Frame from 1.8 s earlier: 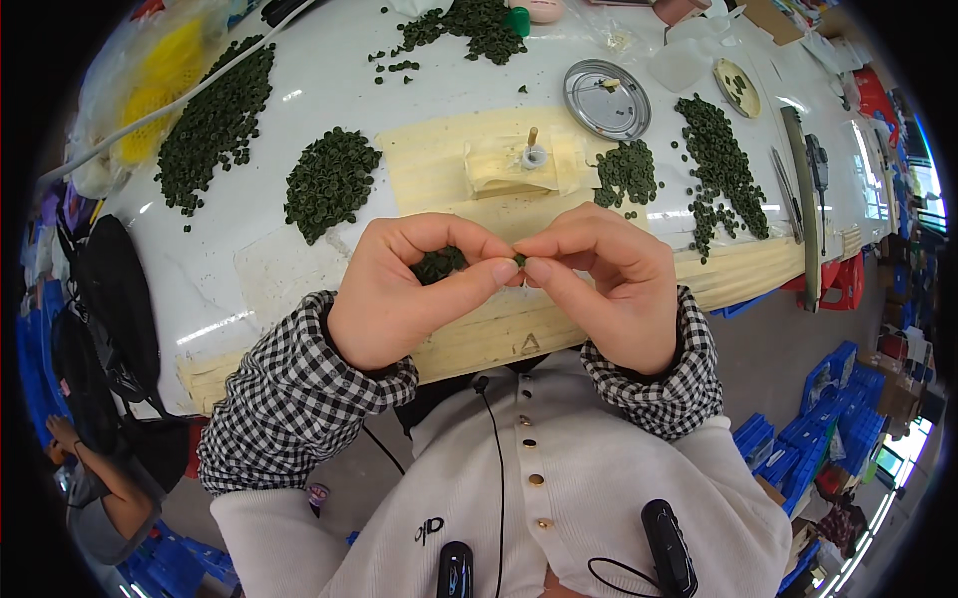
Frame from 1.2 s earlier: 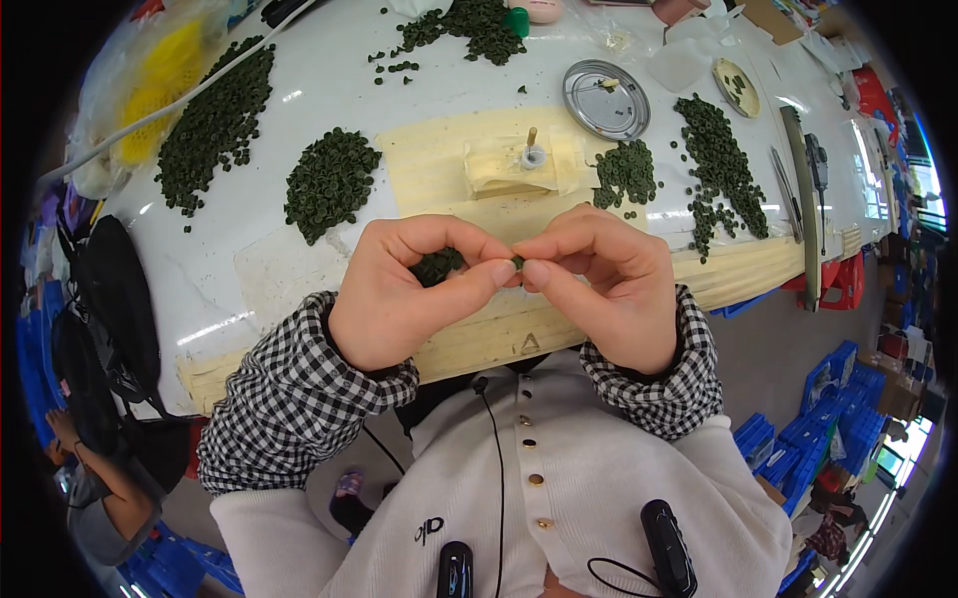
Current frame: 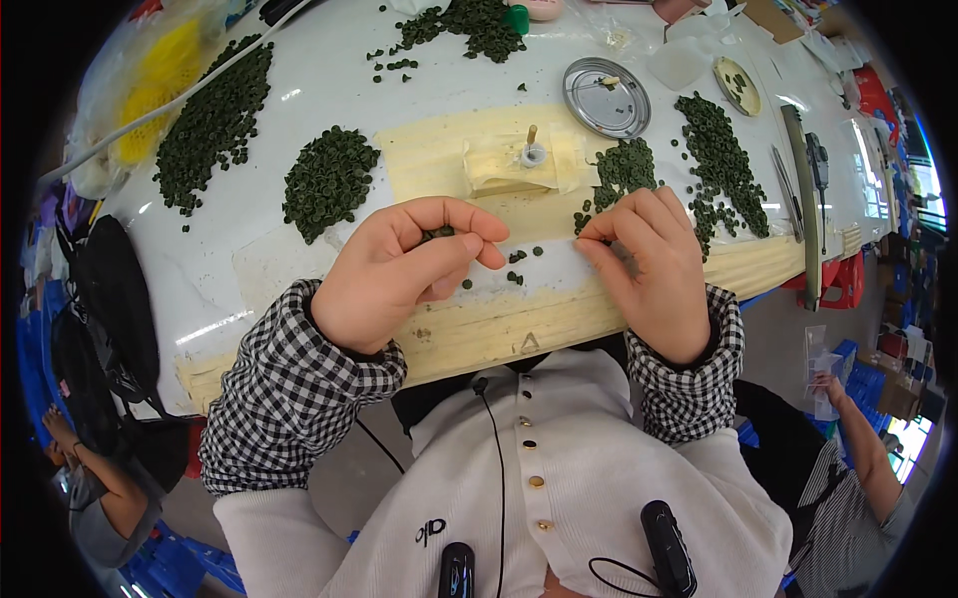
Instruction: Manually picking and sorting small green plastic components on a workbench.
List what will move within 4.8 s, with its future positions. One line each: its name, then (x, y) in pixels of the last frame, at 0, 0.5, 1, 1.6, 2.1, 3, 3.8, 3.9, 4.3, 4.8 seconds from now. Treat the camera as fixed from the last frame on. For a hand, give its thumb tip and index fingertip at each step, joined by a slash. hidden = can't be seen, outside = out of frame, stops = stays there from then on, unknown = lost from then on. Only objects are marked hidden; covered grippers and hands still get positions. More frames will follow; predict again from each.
handful of green plastic components: (437, 235) (440, 274) (441, 278) (439, 279) (434, 276) (439, 241) (436, 251) (436, 251) (437, 253) (430, 249)
left hand: (474, 239)/(493, 238) (468, 215)/(499, 237) (475, 218)/(503, 249) (472, 218)/(516, 246) (467, 217)/(518, 234) (481, 243)/(504, 234) (489, 258)/(508, 237) (489, 259)/(507, 237) (499, 266)/(508, 249) (488, 252)/(503, 236)
right hand: (598, 244)/(606, 235) (630, 214)/(630, 190) (612, 245)/(597, 220) (588, 223)/(595, 212) (591, 240)/(603, 231) (560, 264)/(551, 238) (554, 270)/(548, 248) (554, 269)/(547, 247) (537, 263)/(530, 237) (534, 274)/(518, 242)

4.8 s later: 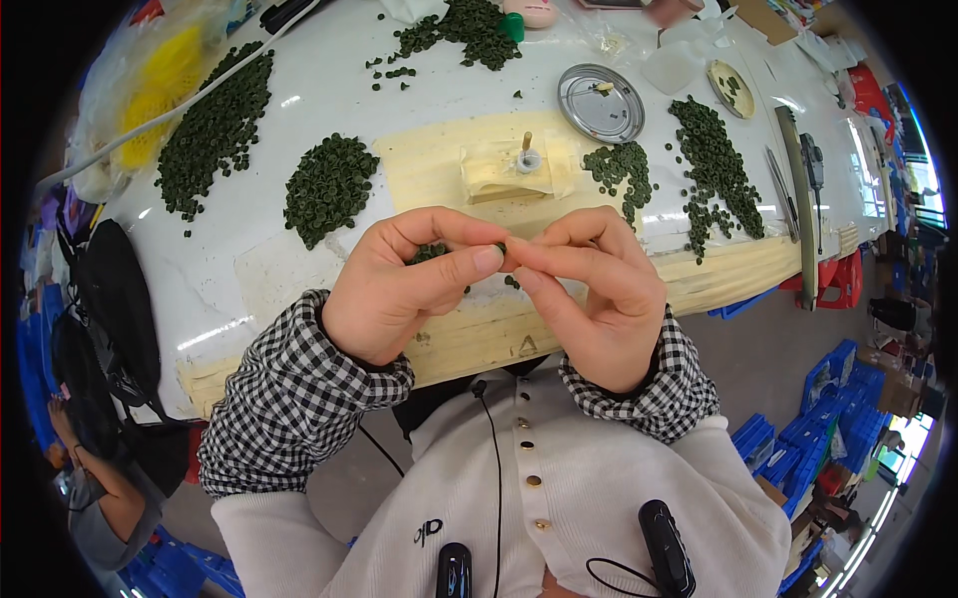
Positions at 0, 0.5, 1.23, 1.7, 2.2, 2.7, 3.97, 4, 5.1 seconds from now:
small green plastic component: (501, 248) (501, 254) (522, 280) (521, 273) (518, 303) (520, 292) (519, 273) (519, 273) (513, 262)
handful of green plastic components: (428, 254) (430, 256) (443, 273) (440, 270) (445, 282) (434, 274) (439, 277) (439, 277) (437, 268)
left hand: (485, 256)/(500, 240) (483, 262)/(497, 252) (503, 278)/(514, 281) (499, 271)/(508, 278) (505, 311)/(508, 296) (506, 308)/(501, 286) (502, 286)/(505, 281) (503, 287)/(506, 282) (497, 271)/(499, 275)
right hand: (530, 278)/(514, 246) (529, 286)/(511, 254) (530, 288)/(532, 265) (536, 280)/(536, 259) (529, 305)/(532, 285) (535, 296)/(538, 277) (539, 277)/(525, 263) (540, 277)/(525, 263) (537, 267)/(525, 249)

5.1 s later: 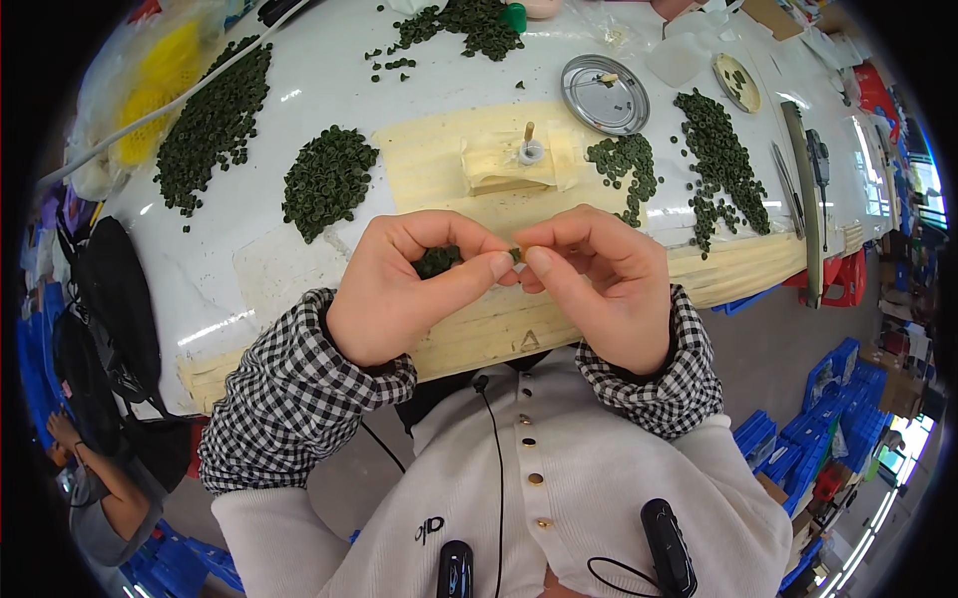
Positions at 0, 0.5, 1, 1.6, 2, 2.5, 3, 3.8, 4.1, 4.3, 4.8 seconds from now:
handful of green plastic components: (437, 262) (422, 236) (433, 262) (435, 277) (438, 247) (439, 243) (439, 239) (438, 257) stops
left hand: (498, 264)/(500, 268) (473, 234)/(485, 236) (453, 201)/(491, 229) (475, 217)/(515, 229) (488, 245)/(506, 247) (476, 222)/(506, 238) (477, 236)/(494, 237) (487, 245)/(510, 260) (495, 253)/(507, 276) stops
right hand: (539, 260)/(527, 242) (595, 239)/(603, 229) (590, 225)/(602, 220) (590, 222)/(601, 216) (597, 232)/(592, 218) (570, 250)/(566, 234) (550, 264)/(548, 243) (536, 264)/(529, 248) (531, 275)/(527, 255) stops

